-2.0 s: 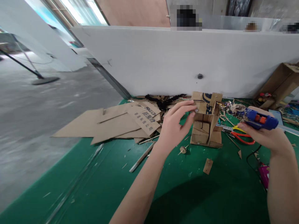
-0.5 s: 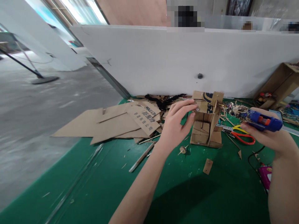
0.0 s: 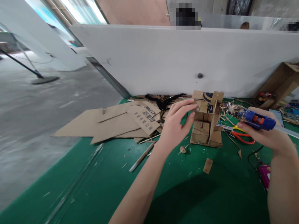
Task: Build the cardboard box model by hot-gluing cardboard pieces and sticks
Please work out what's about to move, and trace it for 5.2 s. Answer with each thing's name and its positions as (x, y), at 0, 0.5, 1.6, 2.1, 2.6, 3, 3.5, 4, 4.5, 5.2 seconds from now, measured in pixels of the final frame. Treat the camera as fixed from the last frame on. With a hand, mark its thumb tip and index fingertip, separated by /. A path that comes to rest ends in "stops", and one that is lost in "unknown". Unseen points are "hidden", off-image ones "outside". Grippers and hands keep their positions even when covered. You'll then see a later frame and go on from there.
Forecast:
cardboard box model: (207, 119) (207, 119) (207, 121) (207, 120) (206, 121) (201, 121) stops
blue hot glue gun: (255, 119) (254, 120) hidden (259, 121) (264, 124) (268, 127) (232, 123) (230, 121) (230, 122) (234, 121)
left hand: (193, 113)/(198, 108) (193, 113)/(198, 108) (194, 110)/(202, 90) (192, 113)/(199, 92) (196, 114)/(196, 98) (194, 113)/(187, 103) (202, 118)/(191, 112) (209, 120)/(196, 116) stops

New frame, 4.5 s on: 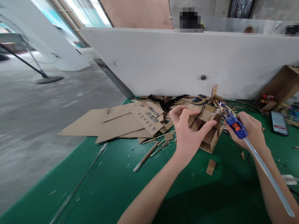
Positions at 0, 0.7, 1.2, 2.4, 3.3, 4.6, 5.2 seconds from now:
blue hot glue gun: (234, 123) (238, 122) (242, 124) (255, 123) (253, 124) (250, 130) (252, 131)
left hand: (212, 120)/(199, 116) (213, 122)/(201, 117) (215, 124)/(201, 119) (215, 125)/(202, 120) (218, 127)/(204, 122) (216, 126)/(203, 120) (214, 125)/(201, 120)
right hand: (232, 127)/(238, 127) (229, 126)/(243, 129) (231, 126)/(247, 131) (235, 127)/(246, 129) (235, 128)/(248, 132) (246, 134)/(256, 137) (247, 136)/(258, 137)

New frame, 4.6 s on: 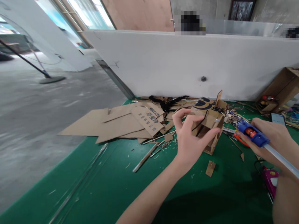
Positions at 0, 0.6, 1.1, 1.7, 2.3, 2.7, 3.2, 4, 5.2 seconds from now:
cardboard box model: (210, 124) (209, 125) (209, 125) (211, 124) (214, 126) (197, 130) (211, 129) (214, 131) (218, 129)
blue hot glue gun: (249, 131) (252, 132) (249, 129) (248, 127) (268, 122) (274, 121) (286, 111) (289, 111) (265, 112)
left hand: (216, 127)/(203, 122) (214, 126)/(201, 121) (214, 127)/(202, 122) (217, 128)/(204, 123) (211, 127)/(207, 118) (177, 123)/(171, 114) (183, 132)/(188, 130) (182, 129)/(181, 132) (214, 127)/(213, 122)
right hand: (246, 136)/(255, 139) (247, 137)/(258, 138) (237, 133)/(248, 134) (234, 131)/(251, 135) (243, 123)/(251, 124) (247, 119)/(252, 121) (260, 110)/(258, 111) (264, 111)/(262, 114) (248, 109)/(246, 111)

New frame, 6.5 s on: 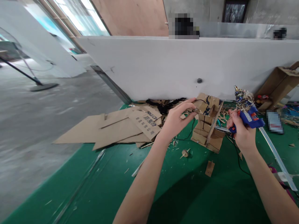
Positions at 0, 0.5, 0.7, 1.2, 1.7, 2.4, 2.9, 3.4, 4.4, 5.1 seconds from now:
cardboard box model: (207, 123) (208, 122) (209, 122) (203, 123) (202, 123) (198, 121) (193, 118) (171, 108) (186, 115) (193, 117)
blue hot glue gun: (248, 113) (250, 113) (253, 113) (250, 113) (247, 114) (236, 112) (226, 115) (204, 121) (218, 121) (222, 120)
left hand: (195, 112)/(196, 110) (210, 130)/(204, 122) (208, 127)/(209, 124) (193, 122)/(194, 121) (190, 122)/(191, 121) (189, 121)/(188, 120) (182, 118)/(181, 116) (157, 113)/(154, 108) (174, 115)/(173, 112) (183, 114)/(183, 112)
right hand: (233, 113)/(232, 115) (234, 113)/(232, 118) (237, 112)/(234, 120) (234, 112)/(234, 115) (231, 113)/(231, 115) (226, 113)/(226, 115) (217, 116)/(217, 118) (206, 126)/(207, 122) (209, 124)/(211, 123) (215, 122)/(216, 121)

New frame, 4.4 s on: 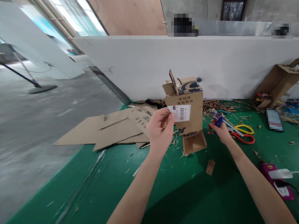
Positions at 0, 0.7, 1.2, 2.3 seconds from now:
cardboard box model: (186, 114) (193, 116) (193, 103) (183, 103)
blue hot glue gun: (218, 119) (222, 119) (227, 121) (229, 131)
left hand: (174, 114)/(173, 111) (182, 114)/(182, 112) (184, 100)/(183, 98) (170, 100)/(170, 99)
right hand: (209, 123)/(211, 122) (215, 121)/(216, 120) (215, 122)/(217, 119) (197, 144)/(194, 131)

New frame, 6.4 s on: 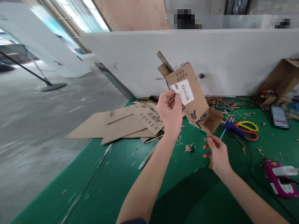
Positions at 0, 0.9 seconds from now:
left hand: (179, 94)/(177, 94) (182, 102)/(181, 100)

